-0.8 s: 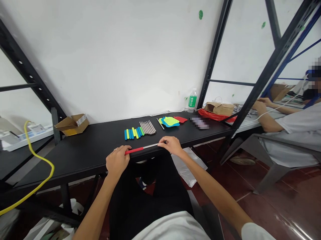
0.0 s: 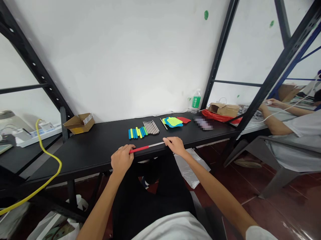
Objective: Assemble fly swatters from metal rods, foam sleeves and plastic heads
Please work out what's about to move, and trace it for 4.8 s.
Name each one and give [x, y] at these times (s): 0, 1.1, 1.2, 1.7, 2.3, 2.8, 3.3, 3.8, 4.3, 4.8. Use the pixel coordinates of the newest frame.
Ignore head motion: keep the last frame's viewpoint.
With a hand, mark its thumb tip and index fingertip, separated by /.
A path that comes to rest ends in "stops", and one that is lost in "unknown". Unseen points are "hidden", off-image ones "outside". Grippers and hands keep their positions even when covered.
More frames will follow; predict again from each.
right hand: [164, 139]/[168, 147] [164, 140]/[164, 143] [164, 141]/[164, 144] [163, 145]/[161, 141] [163, 147]/[164, 137] [163, 148]/[163, 139] [163, 147]/[162, 139] [163, 148]/[162, 141] [163, 146]/[162, 143] [178, 139]/[180, 133]

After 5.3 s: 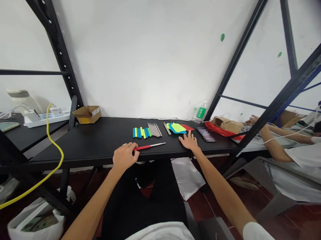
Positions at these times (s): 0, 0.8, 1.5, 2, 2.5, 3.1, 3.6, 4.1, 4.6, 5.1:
red plastic swatter head: [189, 128] [188, 129] [192, 134] [194, 135] [189, 137] [180, 140] [178, 141] [176, 143] stops
right hand: [179, 136]/[184, 134] [182, 135]/[186, 133] [185, 141]/[189, 141] [194, 138]/[195, 137] [195, 134]/[192, 135] [182, 143]/[185, 140] [185, 145]/[181, 142] [184, 145]/[177, 143] stops

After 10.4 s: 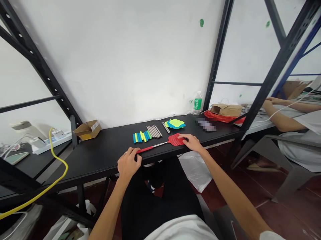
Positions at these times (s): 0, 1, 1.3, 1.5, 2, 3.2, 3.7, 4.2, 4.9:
right hand: [185, 141]/[178, 137] [183, 139]/[179, 134] [184, 137]/[180, 133] [186, 134]/[183, 130] [188, 131]/[186, 129] [188, 130]/[186, 130] [190, 130]/[186, 129] [187, 130]/[184, 130] [185, 133]/[183, 133]

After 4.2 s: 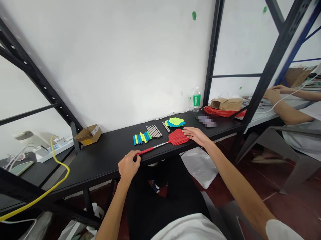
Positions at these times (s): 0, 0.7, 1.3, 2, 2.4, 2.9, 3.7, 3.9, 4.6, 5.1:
metal rod with red foam sleeve: [152, 149] [151, 149] [151, 149] [151, 149] [150, 149] [149, 149] [146, 154] [142, 160] [141, 170] [143, 177]
red plastic swatter head: [178, 137] [178, 139] [177, 140] [176, 140] [175, 140] [175, 139] [186, 139] [193, 140] [200, 147] [209, 149]
left hand: [138, 155]/[140, 152] [137, 155]/[140, 153] [137, 155]/[140, 153] [137, 155]/[140, 153] [137, 154]/[140, 153] [138, 154]/[140, 150] [145, 155]/[145, 155] [142, 165]/[141, 162] [142, 176]/[141, 170] [131, 188]/[136, 174]
right hand: [187, 128]/[184, 128] [184, 131]/[183, 131] [184, 131]/[182, 131] [182, 132]/[180, 132] [181, 132]/[179, 133] [180, 133]/[179, 131] [182, 136]/[178, 134] [190, 136]/[184, 134] [195, 141]/[184, 135] [206, 148]/[200, 147]

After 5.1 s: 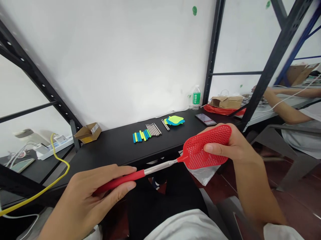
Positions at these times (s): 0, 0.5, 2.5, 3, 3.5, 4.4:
metal rod with red foam sleeve: [140, 174] [115, 148] [117, 148] [113, 147] stops
red plastic swatter head: [206, 147] [158, 127] [125, 133] [117, 134] stops
blue foam sleeve: [133, 138] [133, 138] [133, 138] [133, 138] [135, 135] [126, 146]
left hand: [129, 184]/[134, 171] [103, 157]/[103, 147] [117, 155]/[116, 155] [121, 154]/[116, 149] [142, 141]/[136, 135] [142, 157]/[136, 147]
right hand: [203, 146]/[197, 144] [220, 125]/[214, 122] unknown

